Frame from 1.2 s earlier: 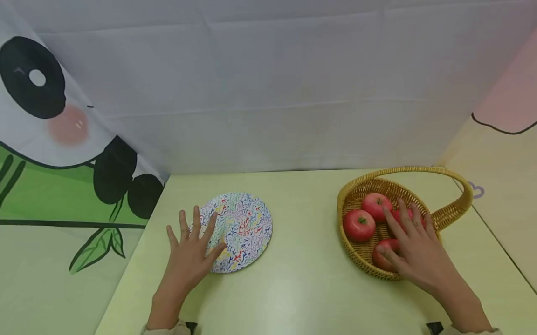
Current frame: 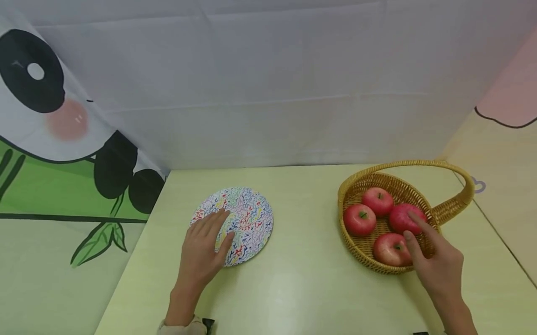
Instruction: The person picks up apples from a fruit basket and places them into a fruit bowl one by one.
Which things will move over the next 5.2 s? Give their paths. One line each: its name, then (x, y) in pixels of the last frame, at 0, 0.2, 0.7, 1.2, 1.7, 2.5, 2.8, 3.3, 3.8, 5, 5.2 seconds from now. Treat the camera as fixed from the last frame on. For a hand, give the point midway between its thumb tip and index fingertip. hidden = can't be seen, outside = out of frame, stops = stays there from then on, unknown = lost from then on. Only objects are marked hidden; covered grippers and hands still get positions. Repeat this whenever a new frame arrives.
left hand: (224, 223) (233, 222) (258, 221) (283, 223) (308, 222) (347, 226) (356, 226) (363, 228) (374, 235) (388, 244) (389, 244)
right hand: (399, 223) (405, 224) (420, 224) (431, 229) stops

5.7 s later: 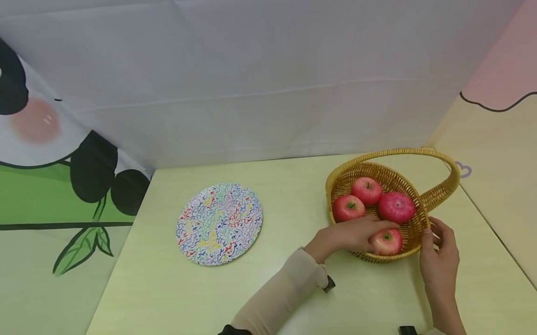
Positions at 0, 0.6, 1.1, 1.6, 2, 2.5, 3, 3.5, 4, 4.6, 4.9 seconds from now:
red apple: (385, 241) (385, 241) (386, 240) (386, 240) (386, 239) (388, 233) (379, 235) (357, 233) (329, 227) (303, 209) (293, 209)
left hand: (381, 238) (382, 237) (386, 238) (388, 240) (387, 238) (384, 233) (377, 236) (353, 236) (328, 229) (302, 210) (292, 208)

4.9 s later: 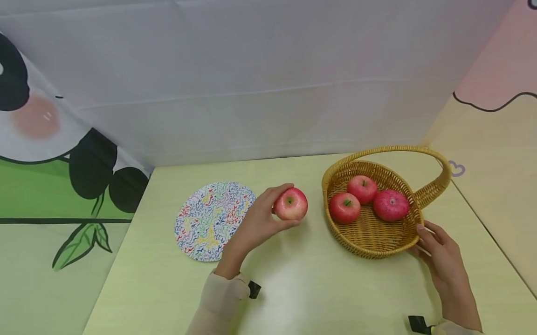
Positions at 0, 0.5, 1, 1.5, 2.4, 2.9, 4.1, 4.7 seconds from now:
red apple: (290, 205) (269, 201) (241, 195) (220, 194) (202, 198) (199, 200) (207, 198) (206, 199)
left hand: (289, 204) (267, 199) (238, 191) (216, 189) (195, 193) (193, 196) (200, 194) (198, 194)

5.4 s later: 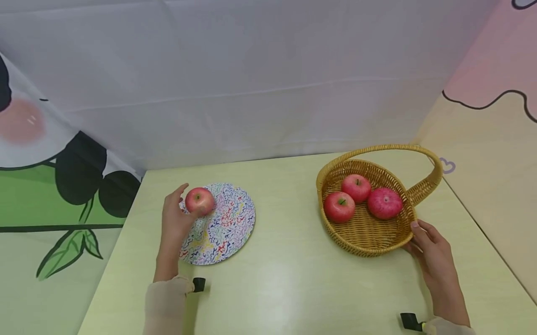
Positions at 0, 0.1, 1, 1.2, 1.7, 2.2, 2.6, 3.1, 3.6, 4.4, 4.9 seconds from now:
left hand: (188, 196) (192, 197) (240, 202) (251, 202) (269, 204) (293, 210) (312, 214) (334, 215) (343, 208) (345, 205) (338, 202)

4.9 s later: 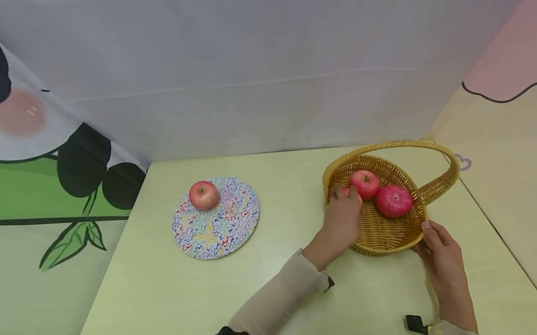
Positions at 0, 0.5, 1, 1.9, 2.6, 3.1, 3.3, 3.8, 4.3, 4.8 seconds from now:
red apple: (351, 200) (353, 201) (356, 201) (362, 206) (368, 209) (361, 218) (353, 222) (330, 227) (293, 210) (274, 203)
left hand: (345, 200) (344, 203) (342, 203) (353, 205) (361, 208) (356, 216) (349, 220) (327, 225) (290, 208) (270, 202)

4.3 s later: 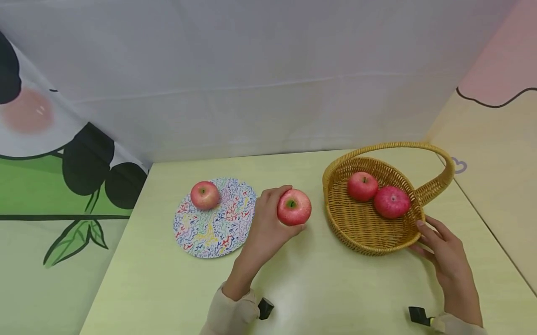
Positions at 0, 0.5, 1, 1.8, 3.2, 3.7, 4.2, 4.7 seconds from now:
red apple: (294, 207) (275, 201) (252, 198) (240, 203) stops
left hand: (291, 207) (271, 201) (247, 196) (234, 200) (233, 199) (234, 199) (234, 194) (236, 191)

